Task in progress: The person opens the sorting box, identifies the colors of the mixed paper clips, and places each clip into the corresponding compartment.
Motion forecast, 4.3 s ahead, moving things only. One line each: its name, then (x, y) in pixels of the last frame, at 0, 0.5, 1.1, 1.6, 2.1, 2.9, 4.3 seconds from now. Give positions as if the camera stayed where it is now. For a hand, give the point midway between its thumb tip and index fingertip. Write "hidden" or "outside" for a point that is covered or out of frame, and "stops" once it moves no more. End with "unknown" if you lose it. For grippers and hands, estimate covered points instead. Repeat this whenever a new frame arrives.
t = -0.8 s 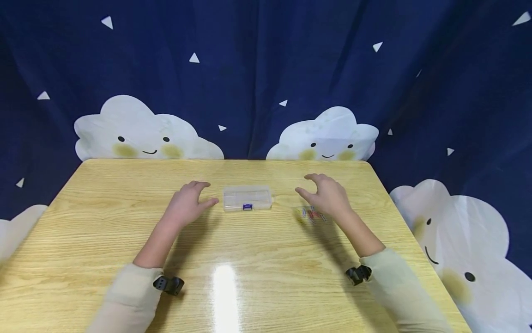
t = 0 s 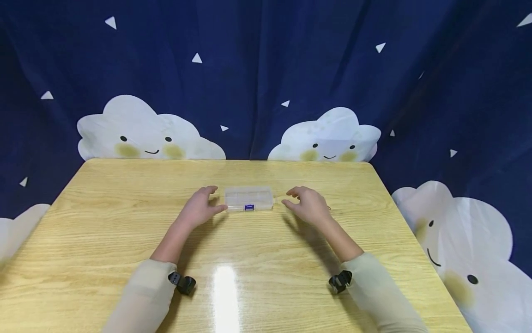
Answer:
left hand: (223, 196) (226, 198) (228, 197) (232, 198) stops
right hand: (287, 198) (278, 202) (265, 204) (255, 206) (250, 208) stops

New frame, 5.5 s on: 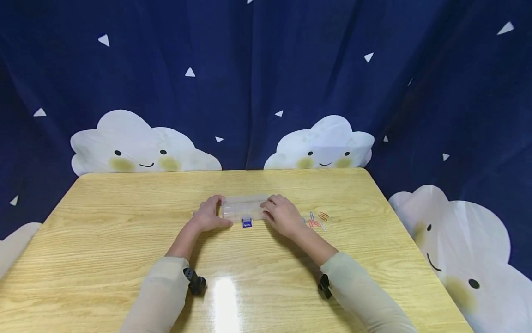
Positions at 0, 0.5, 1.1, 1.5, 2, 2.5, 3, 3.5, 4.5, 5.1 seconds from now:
right hand: (265, 209) (267, 211) (268, 202) (268, 195) (270, 186) (272, 181) (271, 181) (273, 183) (315, 199) (326, 213)

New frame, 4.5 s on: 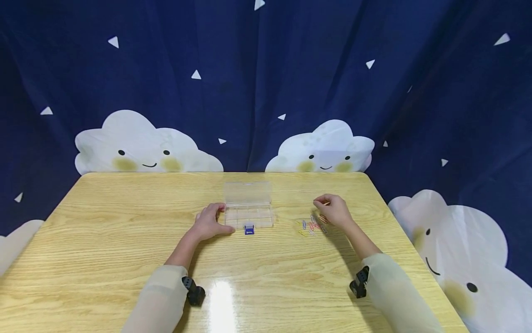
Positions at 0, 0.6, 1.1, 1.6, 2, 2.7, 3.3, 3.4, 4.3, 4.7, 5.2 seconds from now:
orange paper clip: (325, 217) (325, 217) (325, 217) (325, 216) (326, 214) (322, 213) (316, 212) (316, 212) (307, 210) (303, 209) (298, 209)
right hand: (316, 202) (327, 215) (330, 219) (330, 219) (331, 217) (329, 216) (322, 215) (321, 215) (312, 212) (309, 211) (303, 210)

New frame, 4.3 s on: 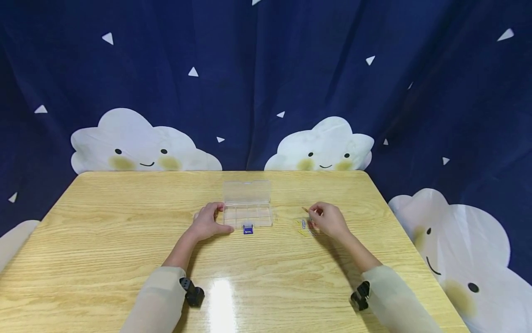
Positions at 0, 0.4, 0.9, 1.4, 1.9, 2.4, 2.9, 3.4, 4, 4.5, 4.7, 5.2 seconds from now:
orange paper clip: (306, 210) (302, 208) (297, 208) (291, 208) (282, 210) (273, 212) (263, 213) (246, 213) (237, 215) (232, 217) (230, 218) hidden
right hand: (311, 212) (308, 210) (302, 209) (297, 210) (287, 211) (279, 212) (269, 214) (253, 214) (243, 216) (238, 218) stops

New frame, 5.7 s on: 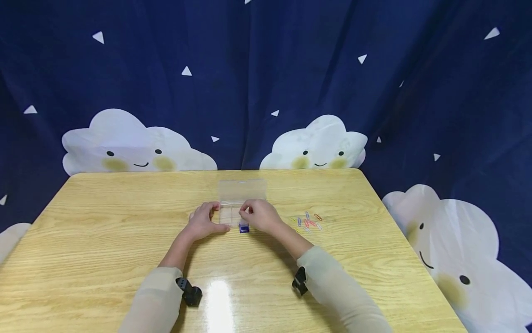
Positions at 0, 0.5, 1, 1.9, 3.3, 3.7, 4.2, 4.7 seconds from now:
orange paper clip: (318, 216) (318, 216) hidden hidden (318, 216) (316, 215) (309, 212) (301, 211)
right hand: (243, 213) (261, 210) (283, 211) (318, 215) (323, 219) (321, 216) (314, 213) (306, 213)

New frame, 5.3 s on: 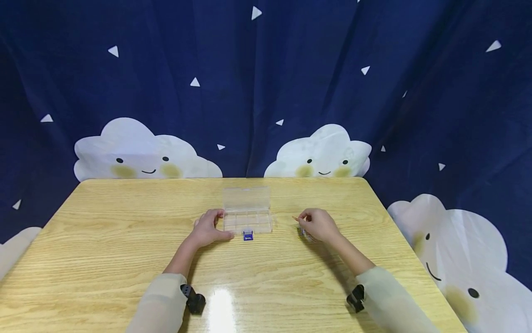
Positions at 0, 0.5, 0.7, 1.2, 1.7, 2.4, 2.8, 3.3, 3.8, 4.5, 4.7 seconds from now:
orange paper clip: (296, 219) (283, 216) (279, 216) (267, 216) (255, 218) (239, 221) (235, 223) (229, 225) (229, 226) hidden hidden
right hand: (301, 220) (288, 218) (284, 217) (272, 218) (261, 220) (246, 222) (241, 224) (234, 227) (234, 227) (239, 224) (246, 222)

